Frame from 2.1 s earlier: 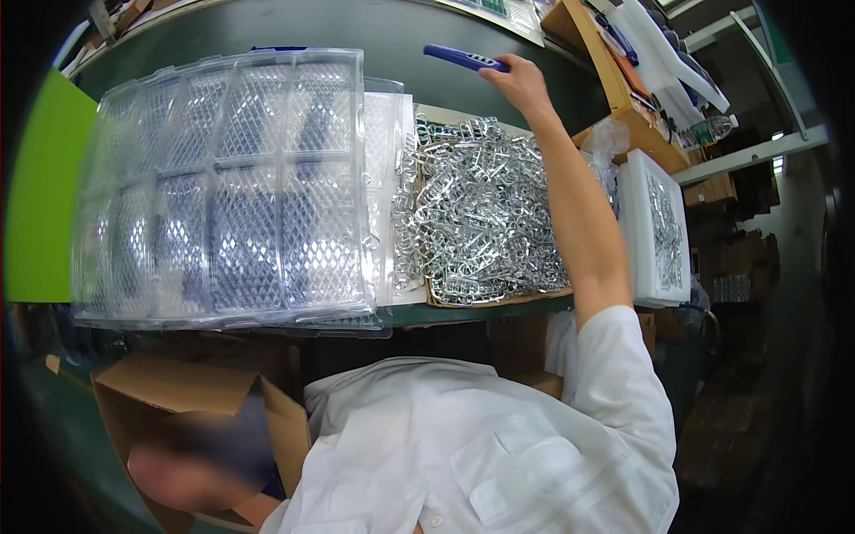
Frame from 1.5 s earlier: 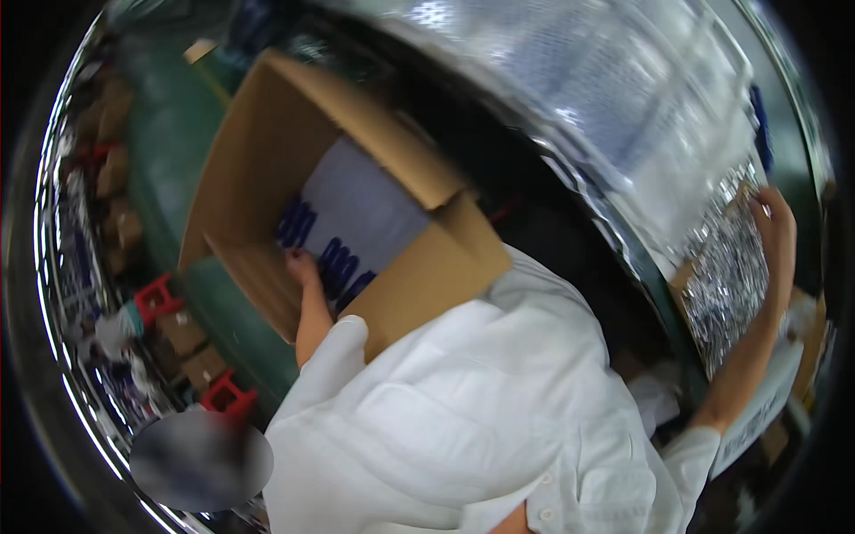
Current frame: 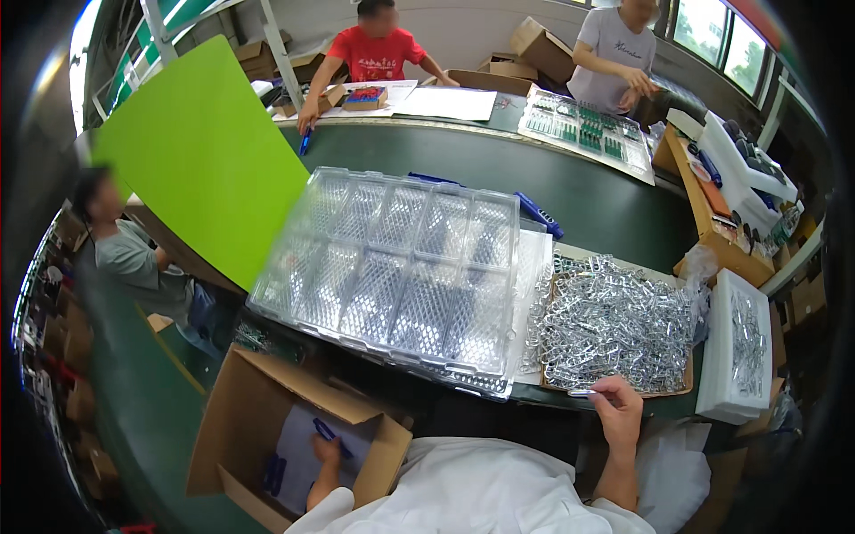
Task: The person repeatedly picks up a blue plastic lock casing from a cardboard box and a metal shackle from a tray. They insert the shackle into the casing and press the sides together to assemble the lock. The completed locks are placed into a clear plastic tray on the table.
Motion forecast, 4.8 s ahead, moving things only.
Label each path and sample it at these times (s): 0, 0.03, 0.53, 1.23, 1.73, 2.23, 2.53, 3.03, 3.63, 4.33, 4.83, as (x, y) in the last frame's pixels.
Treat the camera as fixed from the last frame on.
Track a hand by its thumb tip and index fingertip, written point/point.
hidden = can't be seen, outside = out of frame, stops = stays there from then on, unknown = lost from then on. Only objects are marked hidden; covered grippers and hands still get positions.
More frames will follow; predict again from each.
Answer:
blue plastic casing: (331, 438) (330, 437) (292, 423) (520, 410) (521, 407) (523, 402) (522, 400) (526, 412) (591, 300) (539, 205) (539, 205)
shiny metal insert: (583, 391) (582, 392) (588, 392) (545, 403) (529, 397) (531, 397) (528, 397) (534, 404) (595, 306) hidden hidden
left hand: (337, 437)/(321, 434) (335, 436)/(321, 435) (295, 425)/(301, 407) (503, 434)/(522, 404) (504, 430)/(523, 405) (512, 414)/(519, 413) (514, 401)/(512, 417) (498, 432)/(511, 390) (396, 421)/(376, 386) (270, 488)/(266, 487) (283, 483)/(275, 474)
right hand: (594, 398)/(597, 388) (592, 398)/(595, 388) (585, 394)/(591, 383) (545, 400)/(549, 394) (536, 397)/(543, 396) (532, 396)/(538, 371) (528, 392)/(532, 378) (539, 435)/(544, 397) (615, 330)/(627, 303) (588, 263)/(583, 252) (573, 260)/(572, 253)

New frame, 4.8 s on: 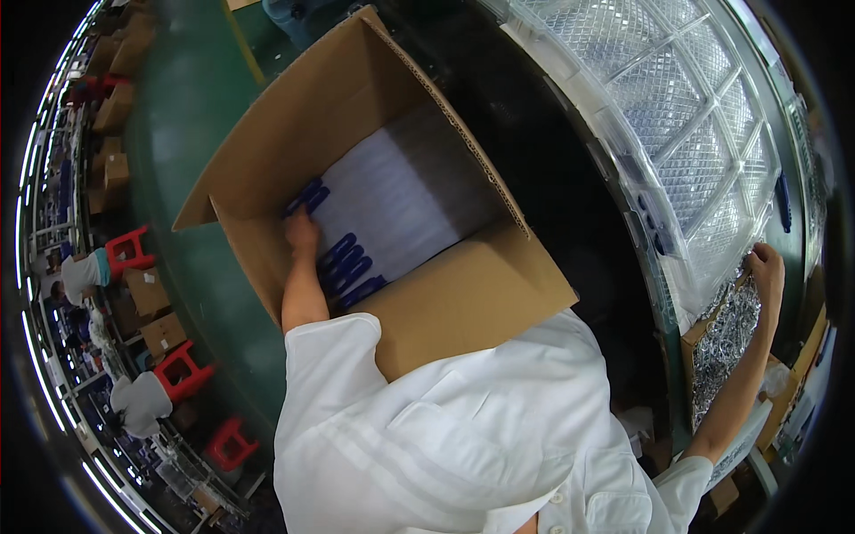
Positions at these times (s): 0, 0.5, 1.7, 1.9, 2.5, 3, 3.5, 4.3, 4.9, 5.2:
blue plastic casing: hidden (362, 196) (600, 214) (683, 319) (683, 378) (678, 375) (678, 369) (678, 383) stops
shiny metal insert: hidden hidden (738, 381) (727, 396) (706, 396) (693, 386) (687, 381) (699, 389) stops
left hand: (307, 218)/(304, 203) (357, 217)/(364, 200) (640, 245)/(655, 244) (697, 358)/(707, 337) (675, 385)/(687, 384) (674, 379)/(683, 377) (686, 381)/(675, 382) (672, 392)/(704, 372) (666, 392)/(707, 375) (657, 388)/(695, 383)
right hand: (756, 255)/(756, 247) (746, 247)/(745, 241) (734, 393)/(745, 383) (732, 405)/(740, 400) (711, 400)/(720, 401) (711, 390)/(725, 393) (692, 385)/(708, 374) (683, 423)/(718, 395) (678, 412)/(714, 388) (681, 411)/(714, 386)

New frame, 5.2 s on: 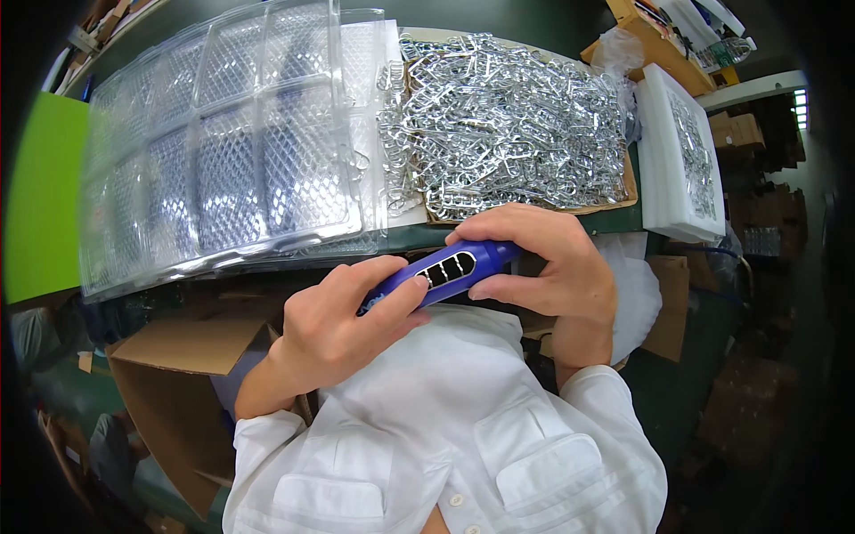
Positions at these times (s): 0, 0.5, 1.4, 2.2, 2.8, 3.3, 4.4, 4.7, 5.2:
blue plastic casing: (438, 275) (444, 275) outside outside stops
blue plastic casing: hidden hidden hidden (238, 431) (240, 424) (239, 420) (200, 374) (377, 274) (404, 272)
shiny metal insert: hidden hidden hidden (499, 55) (518, 139) (486, 175) (495, 197) (408, 266) (407, 269)
left hand: (414, 320)/(415, 281) (418, 318)/(418, 277) (172, 400)/(160, 393) (281, 446)/(274, 443) (238, 425)/(243, 429) (232, 422)/(240, 431) (193, 399)/(196, 356) (371, 307)/(377, 256) (398, 297)/(405, 257)
right hand: (475, 294)/(465, 233) (477, 299)/(475, 242) outside (509, 48)/(499, 34) (530, 134)/(521, 115) (495, 178)/(488, 159) (499, 206)/(498, 192) (434, 256)/(438, 229) (427, 250)/(434, 246)

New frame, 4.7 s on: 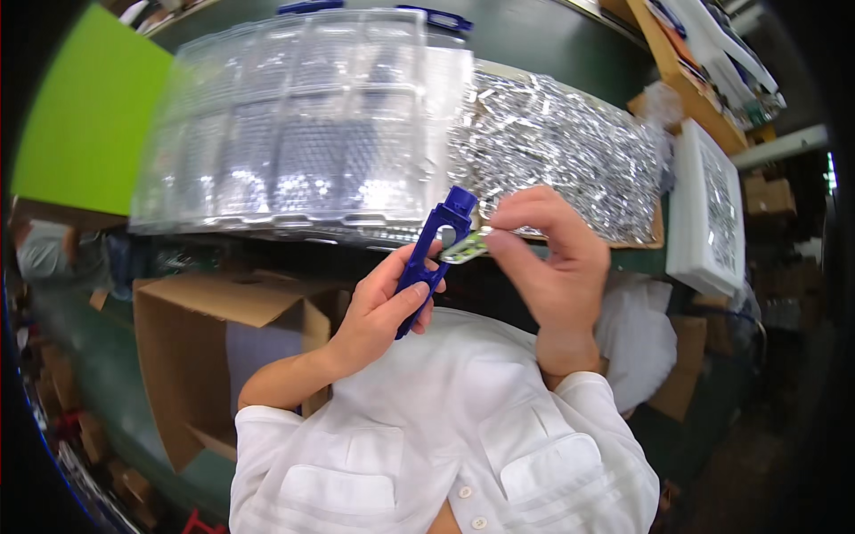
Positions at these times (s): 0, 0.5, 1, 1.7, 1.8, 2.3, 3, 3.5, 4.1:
blue plastic casing: (432, 259) (455, 262) (464, 256) (469, 256) (472, 257) (478, 262) (458, 276) (454, 295) (541, 33)
shiny metal insert: (466, 247) (458, 259) (462, 256) (467, 256) (469, 256) (474, 261) (464, 267) (462, 294) (555, 35)
left hand: (420, 286)/(432, 246) (443, 285)/(454, 253) (453, 271)/(462, 259) (458, 260)/(468, 263) (461, 263)/(470, 265) (462, 268)/(468, 272) (429, 286)/(451, 265) (423, 324)/(432, 275) (175, 344)/(166, 337)
right hand: (488, 243)/(496, 220) (478, 246)/(485, 242) (475, 246)/(476, 226) (474, 252)/(478, 235) (477, 254)/(480, 237) (478, 260)/(478, 241) (482, 271)/(479, 238) (488, 312)/(489, 262) (559, 48)/(574, 36)

